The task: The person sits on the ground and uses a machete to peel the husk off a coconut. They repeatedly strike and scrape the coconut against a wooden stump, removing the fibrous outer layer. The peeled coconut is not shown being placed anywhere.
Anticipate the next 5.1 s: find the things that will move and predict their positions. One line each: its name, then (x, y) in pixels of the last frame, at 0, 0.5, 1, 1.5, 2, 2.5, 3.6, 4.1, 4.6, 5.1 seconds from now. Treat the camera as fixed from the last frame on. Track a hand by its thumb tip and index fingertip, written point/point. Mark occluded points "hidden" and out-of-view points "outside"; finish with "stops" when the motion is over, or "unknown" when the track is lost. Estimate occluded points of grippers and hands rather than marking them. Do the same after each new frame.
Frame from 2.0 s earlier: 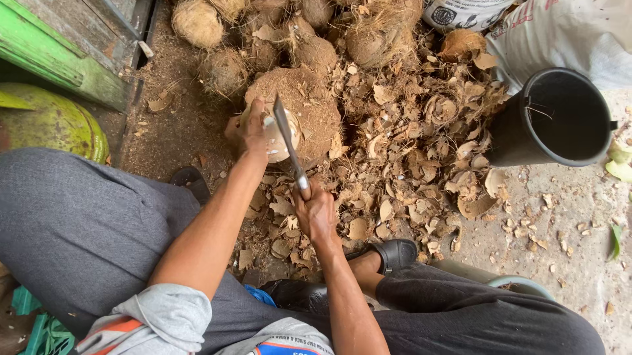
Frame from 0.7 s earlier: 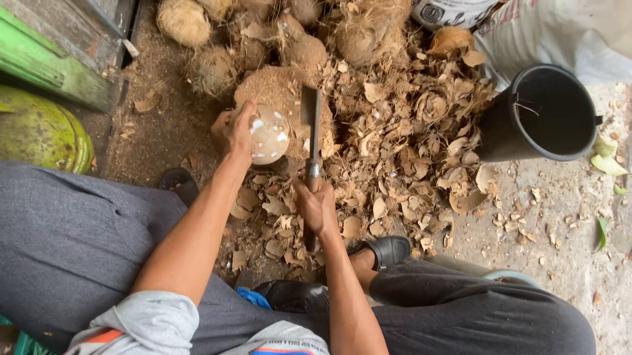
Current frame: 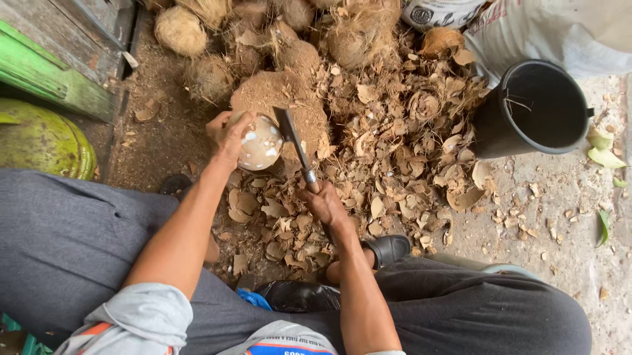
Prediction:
machete with wooden handle: (304, 165) (316, 148) (302, 155) (302, 162) (297, 156) (306, 161) (316, 152) (300, 161) (309, 154) (321, 162)
left hand: (254, 118)/(244, 119) (246, 111)/(241, 116) (234, 103)/(230, 122) (235, 106)/(233, 123) (241, 109)/(237, 126) (234, 107)/(235, 108) (248, 97)/(234, 113) (254, 98)/(253, 116) (252, 99)/(243, 114) (250, 115)/(244, 130)
right hand: (300, 192)/(307, 202) (292, 169)/(295, 185) (291, 179)/(295, 188) (291, 180)/(292, 190) (289, 174)/(294, 191) (285, 176)/(289, 190) (296, 173)/(296, 186) (286, 176)/(293, 193) (292, 173)/(295, 190) (300, 175)/(304, 190)

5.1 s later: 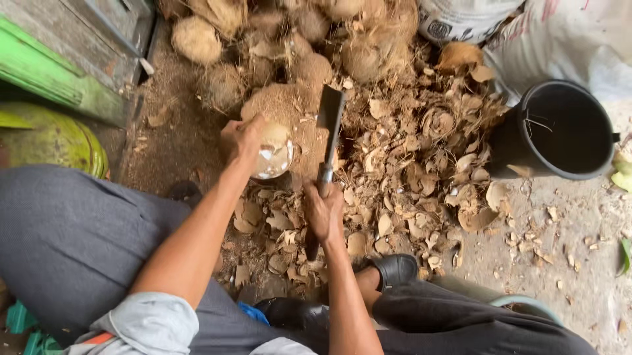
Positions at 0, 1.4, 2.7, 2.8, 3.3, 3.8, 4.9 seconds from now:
dehusked coconut with white patches: (267, 149) (261, 140) (270, 135) (269, 135) (266, 139) (263, 139) (265, 133)
machete with wooden handle: (328, 163) (316, 153) (320, 155) (303, 166) (308, 163) (298, 171) (301, 175)
left hand: (258, 114)/(252, 129) (257, 108)/(250, 122) (254, 106)/(250, 119) (256, 106)/(251, 117) (272, 117)/(257, 113) (270, 124)/(258, 117) (255, 103)/(251, 119)
right hand: (307, 176)/(310, 191) (301, 178)/(302, 190) (298, 172)/(301, 189) (293, 185)/(292, 194) (291, 191)/(296, 199) (287, 192)/(288, 197) (287, 188)/(293, 199)

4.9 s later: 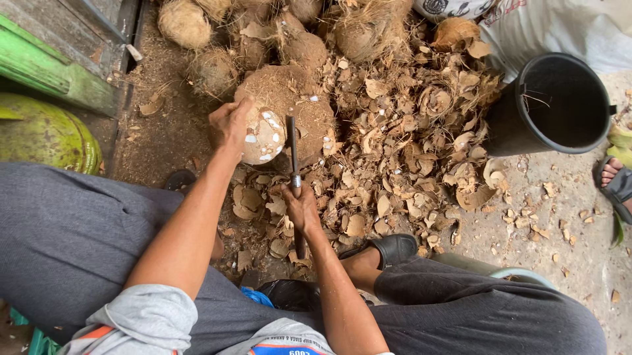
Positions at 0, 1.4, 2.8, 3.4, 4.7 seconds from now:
machete with wooden handle: (295, 174) (300, 163) (310, 157) (321, 154) (300, 168)
left hand: (246, 103)/(243, 120) (239, 110)/(244, 122) (251, 108)/(244, 124) (263, 113)/(250, 119) (258, 104)/(246, 109)
right hand: (281, 187)/(288, 198) (289, 181)/(288, 196) (293, 173)/(291, 184) (293, 171)/(301, 191) (287, 180)/(290, 189)

